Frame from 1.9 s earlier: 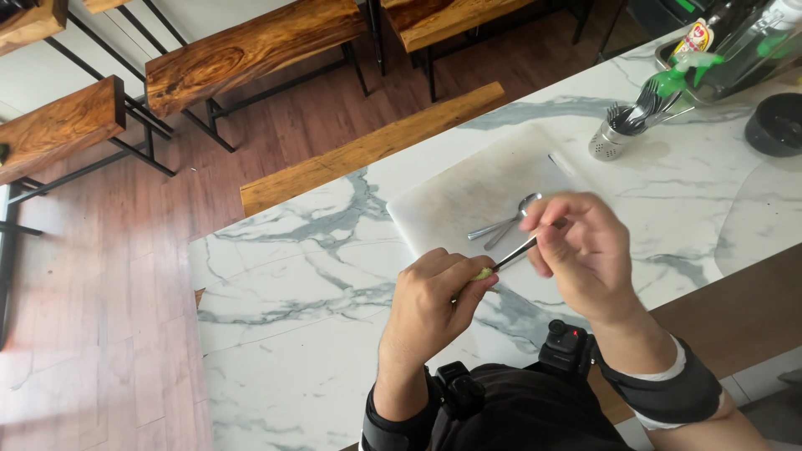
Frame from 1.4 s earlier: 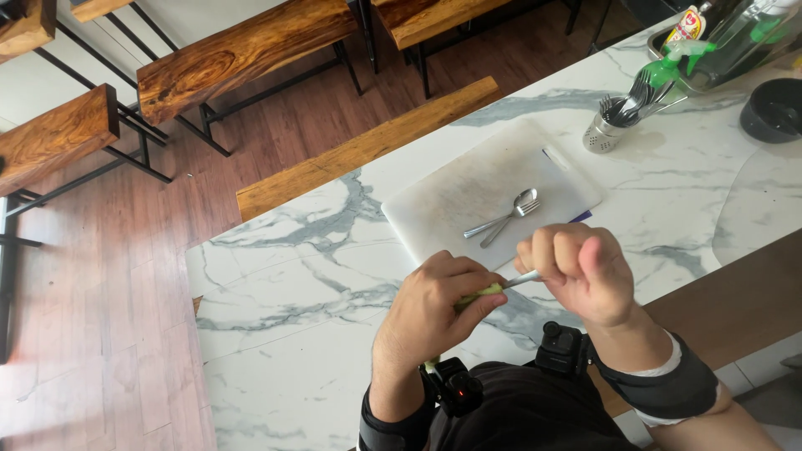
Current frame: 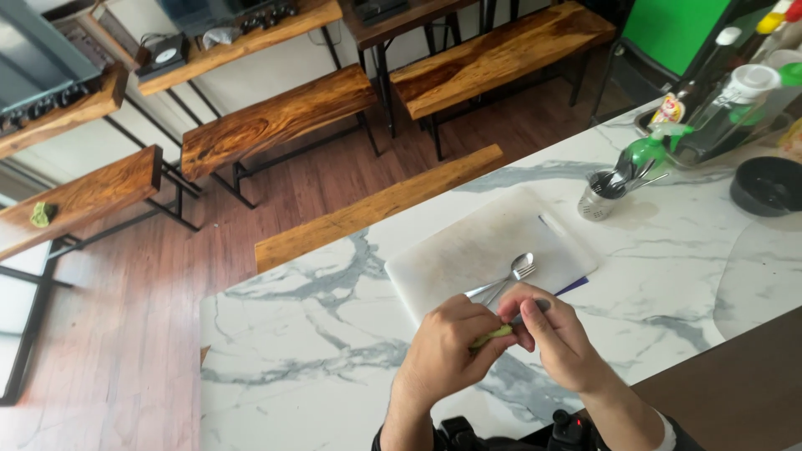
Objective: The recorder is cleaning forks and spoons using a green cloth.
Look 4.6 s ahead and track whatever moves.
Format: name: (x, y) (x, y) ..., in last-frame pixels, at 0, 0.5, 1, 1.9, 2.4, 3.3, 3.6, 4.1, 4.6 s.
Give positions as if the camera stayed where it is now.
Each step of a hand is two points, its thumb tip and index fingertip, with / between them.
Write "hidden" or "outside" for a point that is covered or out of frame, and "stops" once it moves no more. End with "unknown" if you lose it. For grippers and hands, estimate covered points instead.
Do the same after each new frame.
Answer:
green cloth: (494, 335) (521, 303) (472, 286) (506, 256) (571, 236) (541, 253) (563, 242) (542, 249) (526, 251)
metal fork: (516, 319) (562, 285) (517, 258) (538, 236) (548, 239) (542, 261) (551, 261) (535, 259) (524, 258)
left hand: (511, 343)/(506, 334) (544, 311)/(531, 303) (461, 249)/(459, 250) (450, 262)/(474, 250) (557, 245)/(555, 206) (516, 264)/(507, 256) (544, 257)/(520, 249) (523, 255)/(505, 268) (505, 249)/(465, 244)
right hand: (528, 304)/(505, 322) (603, 248)/(578, 261) (554, 250)/(543, 248) (560, 241)/(546, 237) (560, 247)/(550, 268) (553, 272)/(548, 285) (555, 285)/(552, 300) (547, 279)/(547, 300) (545, 282)/(549, 293)

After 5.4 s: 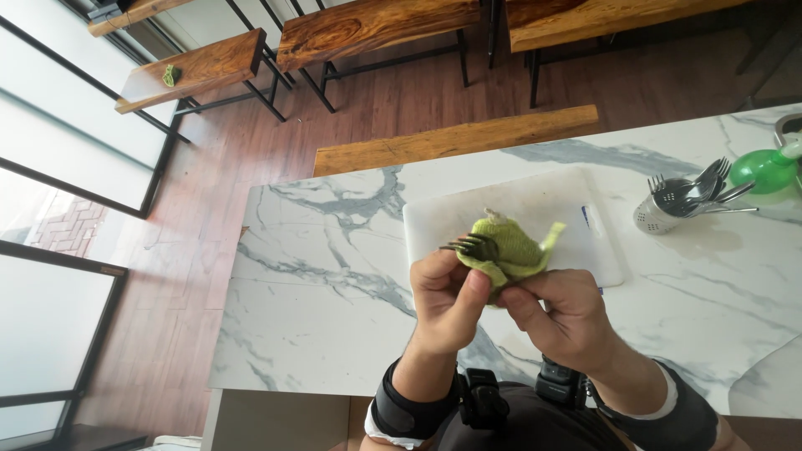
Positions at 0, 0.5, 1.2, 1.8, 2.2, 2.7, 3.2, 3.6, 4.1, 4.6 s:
green cloth: (504, 252) (486, 272) (518, 269) (505, 296) (477, 285) (419, 284) (394, 288) (421, 268) (456, 263) (517, 228)
metal fork: (499, 274) (493, 271) (547, 262) (602, 233) (581, 236) (521, 262) (523, 252) stops
metal fork: (659, 193) (659, 193) (659, 193) (659, 193) (659, 193) (659, 193) (664, 172) (668, 158) (680, 165) (568, 205)
left hand: (481, 277)/(478, 243) (475, 249)/(464, 250) (541, 273)/(539, 255) (510, 258)/(512, 246) (493, 251)/(493, 242) (401, 246)/(404, 246) (364, 259)/(364, 253) (392, 243)/(390, 239) (441, 233)/(422, 229) (494, 243)/(516, 213)
right hand: (508, 294)/(496, 288) (506, 289)/(519, 298) (538, 267)/(551, 249) (627, 224)/(618, 219) (618, 221)/(627, 207) (549, 257)/(549, 256) (560, 222)/(566, 222) (648, 172)/(665, 161) (627, 171)/(611, 168) (513, 239)/(498, 237)

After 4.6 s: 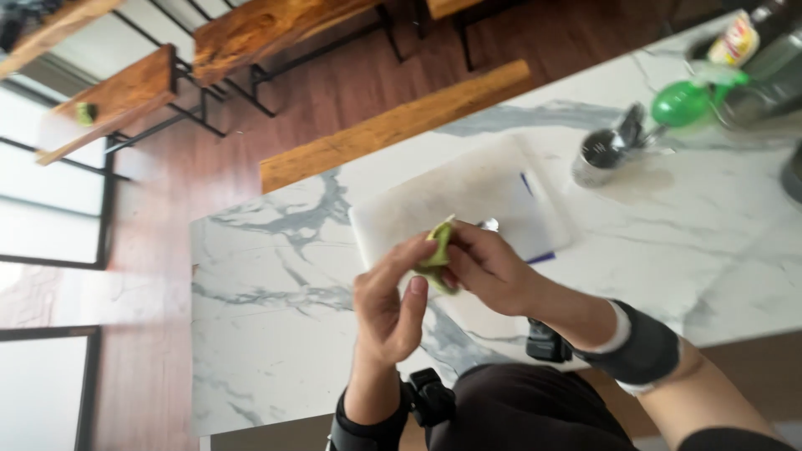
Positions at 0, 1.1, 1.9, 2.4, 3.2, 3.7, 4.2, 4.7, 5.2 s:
green cloth: (437, 257) (396, 289) (419, 295) (425, 303) (418, 303) (413, 294) (427, 288) (446, 313) (429, 333)
metal fork: (459, 251) (392, 294) (454, 323) (357, 424) outside (311, 422) (366, 362) (350, 422) outside
left hand: (419, 274)/(432, 243) (377, 263)/(373, 247) (399, 265)/(389, 251) (434, 274)/(408, 264) (432, 271)/(399, 266) (413, 260)/(396, 253) (432, 280)/(394, 251) (433, 276)/(419, 268) (419, 296)/(407, 289)
right hand: (445, 257)/(430, 258) (428, 277)/(416, 268) (446, 281)/(441, 263) (467, 281)/(461, 264) (464, 283)/(458, 260) (465, 275)/(460, 252) (483, 273)/(479, 253) (493, 285)/(492, 266) (489, 294)/(491, 278)

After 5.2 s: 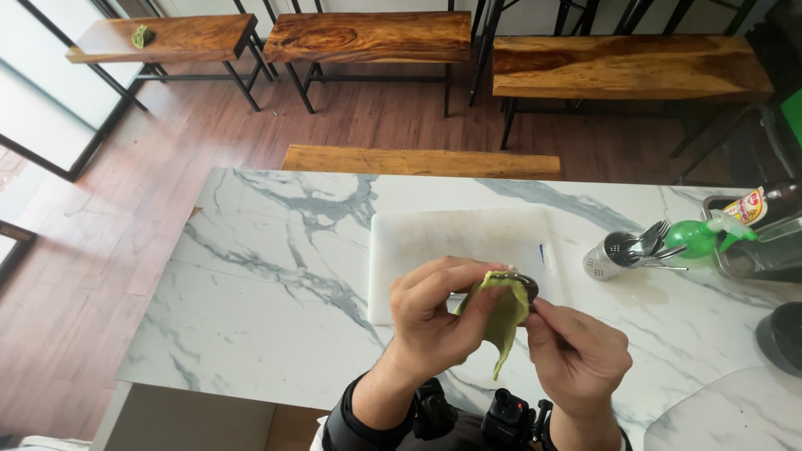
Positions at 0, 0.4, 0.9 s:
green cloth: (500, 314) (467, 300) (476, 305)
metal fork: (534, 307) (581, 297) (519, 305)
left hand: (498, 282)/(496, 270) (462, 266)/(459, 254) (470, 272)/(472, 249)
right hand: (528, 314)/(536, 300) (574, 304)/(584, 285) (515, 312)/(523, 293)

